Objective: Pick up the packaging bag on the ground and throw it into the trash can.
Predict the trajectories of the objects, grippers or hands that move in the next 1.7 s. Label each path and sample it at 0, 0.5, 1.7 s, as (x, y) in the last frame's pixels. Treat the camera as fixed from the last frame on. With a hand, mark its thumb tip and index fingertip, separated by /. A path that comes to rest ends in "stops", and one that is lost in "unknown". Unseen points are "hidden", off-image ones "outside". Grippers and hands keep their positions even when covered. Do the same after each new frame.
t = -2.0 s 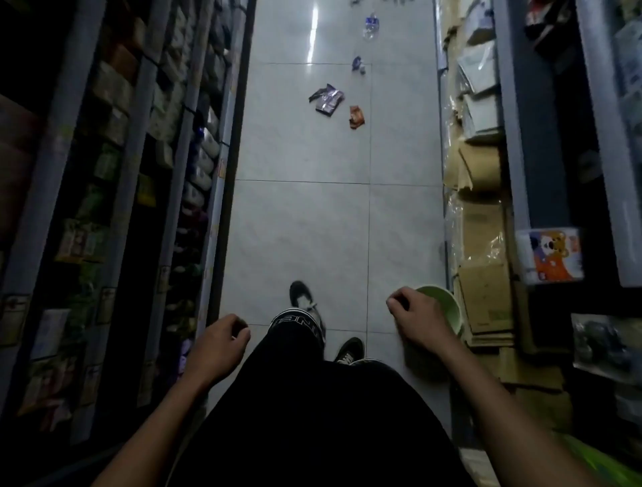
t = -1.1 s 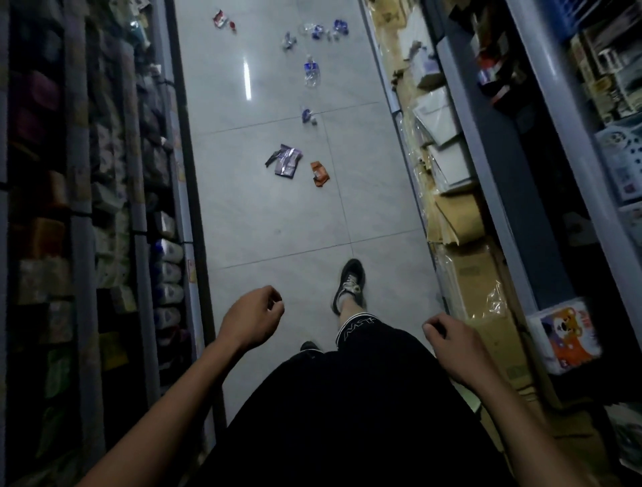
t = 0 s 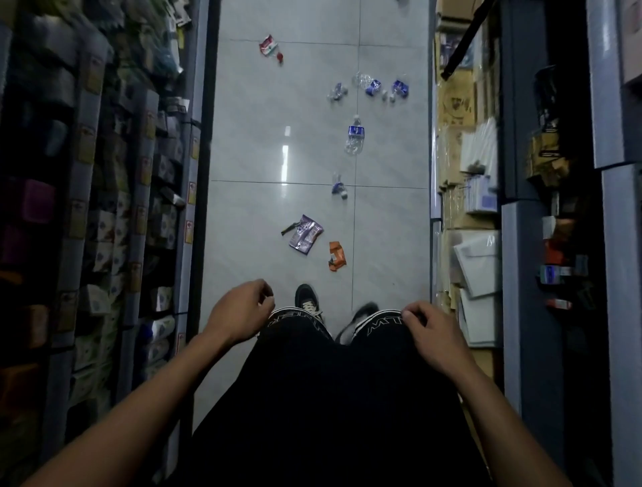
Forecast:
purple snack bag: (305, 234) (305, 234) (318, 231)
left hand: (270, 297)/(270, 299) (318, 223)/(315, 225) (320, 239)/(312, 232)
right hand: (404, 313)/(402, 320) (392, 237)/(392, 242) (335, 249)/(342, 253)

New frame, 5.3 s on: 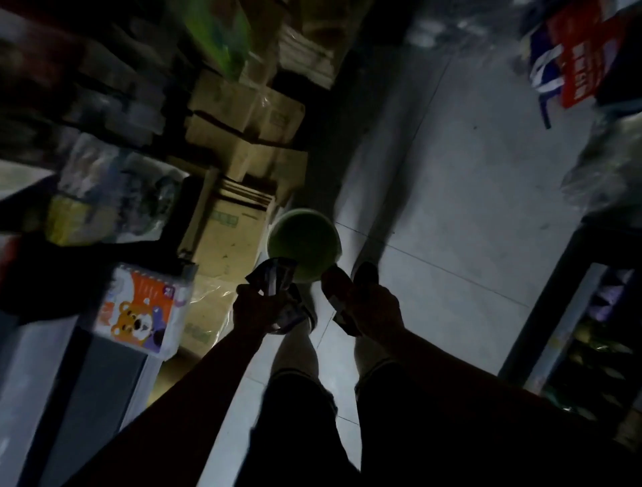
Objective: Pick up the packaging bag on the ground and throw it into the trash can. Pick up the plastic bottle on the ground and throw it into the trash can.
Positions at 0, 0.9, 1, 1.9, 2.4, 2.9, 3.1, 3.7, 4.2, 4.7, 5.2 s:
purple snack bag: (278, 289) (306, 236) (306, 236) (306, 236) hidden hidden hidden hidden hidden hidden hidden
right hand: (338, 281)/(353, 307) (341, 308)/(344, 301) (353, 317)/(356, 308) outside outside outside outside outside outside outside outside

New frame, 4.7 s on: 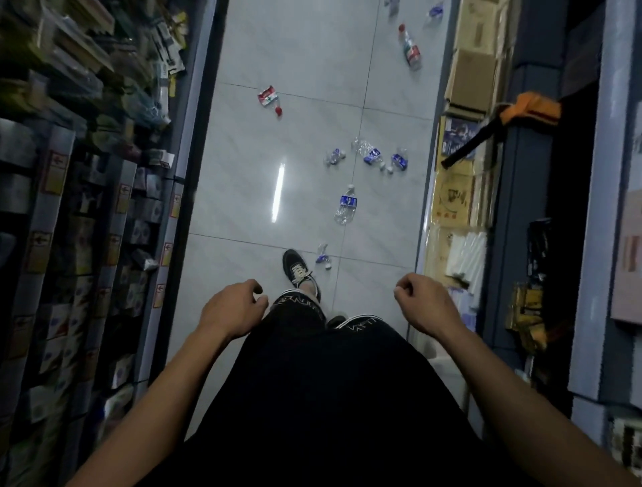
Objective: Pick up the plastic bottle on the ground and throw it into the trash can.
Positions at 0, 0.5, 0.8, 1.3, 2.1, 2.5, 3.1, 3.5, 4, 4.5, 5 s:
small crushed clear bottle with white cap: (323, 258) (323, 258) (323, 258) (322, 251) (327, 206) (325, 151) (276, 188) (309, 238) (337, 452) outside outside
clear water bottle with blue label: (347, 205) (347, 205) (347, 205) (347, 205) (356, 182) (388, 151) (392, 251) (377, 374) outside outside outside
left hand: (264, 294)/(260, 288) (305, 216)/(302, 220) (323, 228)/(323, 228) (328, 247)/(320, 244) (328, 187)/(323, 187) (339, 150)/(326, 134) (272, 201)/(280, 183) (300, 252)/(316, 241) (317, 464)/(346, 459) outside outside
right hand: (398, 288)/(397, 293) (373, 219)/(377, 222) (354, 213)/(356, 215) (336, 212)/(357, 209) (357, 191)/(364, 182) (390, 162)/(397, 155) (381, 267)/(394, 259) (360, 390)/(376, 388) outside outside outside

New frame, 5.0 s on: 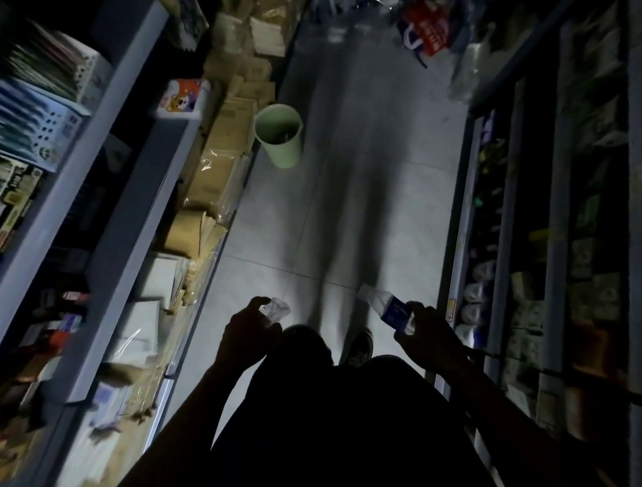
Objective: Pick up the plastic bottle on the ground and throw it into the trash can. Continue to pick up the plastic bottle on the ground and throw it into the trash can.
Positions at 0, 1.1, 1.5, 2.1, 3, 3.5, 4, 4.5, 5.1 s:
small crushed clear bottle with white cap: (274, 310) (281, 155) (282, 117) (264, 132) (275, 139) (275, 139) (275, 139) hidden hidden
clear water bottle with blue label: (394, 312) (382, 144) (357, 76) (310, 101) (283, 135) (283, 135) (283, 135) hidden hidden
left hand: (279, 326)/(269, 301) (274, 100)/(270, 87) (280, 46)/(264, 36) (266, 64)/(258, 76) (263, 78)/(265, 81) (270, 36)/(268, 39) (320, 82)/(319, 95) (380, 114)/(382, 128) (403, 144)/(406, 154)
right hand: (394, 333)/(404, 310) (370, 122)/(380, 107) (351, 37)/(350, 29) (300, 59)/(304, 55) (300, 74)/(306, 85) (294, 8)/(299, 15) (298, 21)/(299, 24) (314, 58)/(310, 64) (304, 137)/(297, 148)

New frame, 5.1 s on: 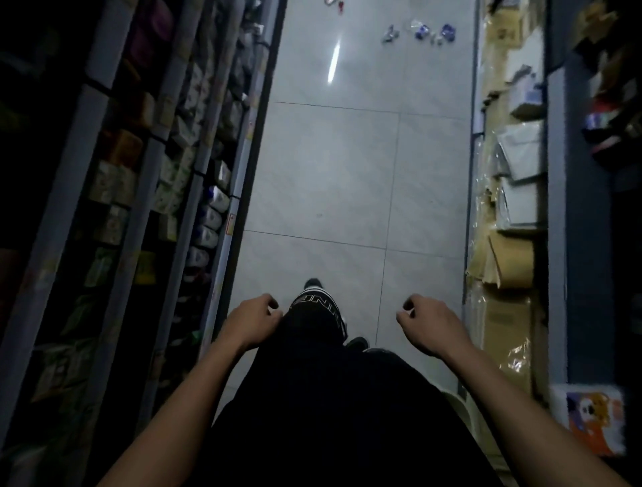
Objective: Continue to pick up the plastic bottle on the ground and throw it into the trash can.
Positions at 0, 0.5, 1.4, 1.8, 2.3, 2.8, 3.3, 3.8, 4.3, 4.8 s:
small crumpled blue-label bottle: (390, 34) (390, 34) (390, 34) (390, 34) (390, 34) (390, 34) (390, 34) (390, 34) (401, 21) outside
long flattened blue-label bottle: (420, 30) (420, 30) (420, 30) (420, 30) (420, 30) (420, 30) (420, 30) (420, 30) (420, 19) outside
left hand: (279, 306)/(275, 304) (281, 179)/(278, 183) outside outside outside outside outside (403, 13)/(396, 13) (404, 19)/(399, 18) outside
right hand: (400, 304)/(406, 299) (391, 185)/(397, 191) outside outside outside outside outside (429, 15)/(433, 15) (420, 26)/(426, 25) outside

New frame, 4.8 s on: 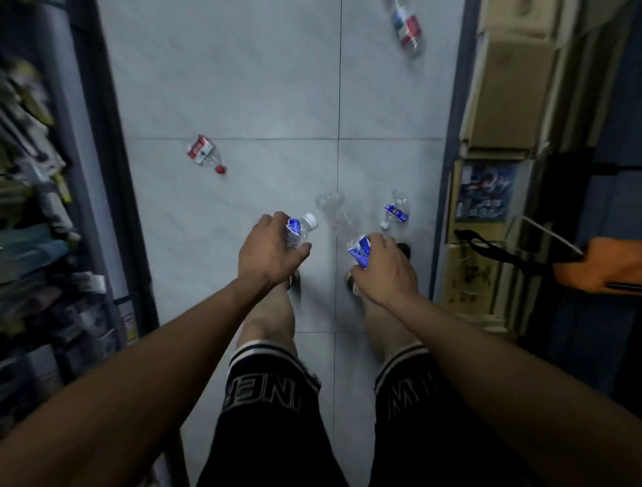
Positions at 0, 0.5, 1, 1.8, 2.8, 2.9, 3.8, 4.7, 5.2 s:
small crumpled blue-label bottle: (298, 228) (235, 328) (122, 451) outside outside outside outside outside outside
long flattened blue-label bottle: (348, 233) (392, 341) outside outside outside outside outside outside outside
left hand: (308, 246)/(289, 232) (248, 366)/(215, 334) outside/(110, 432) outside outside outside outside outside outside
right hand: (358, 268)/(369, 247) (377, 407)/(406, 364) outside outside outside outside outside outside outside

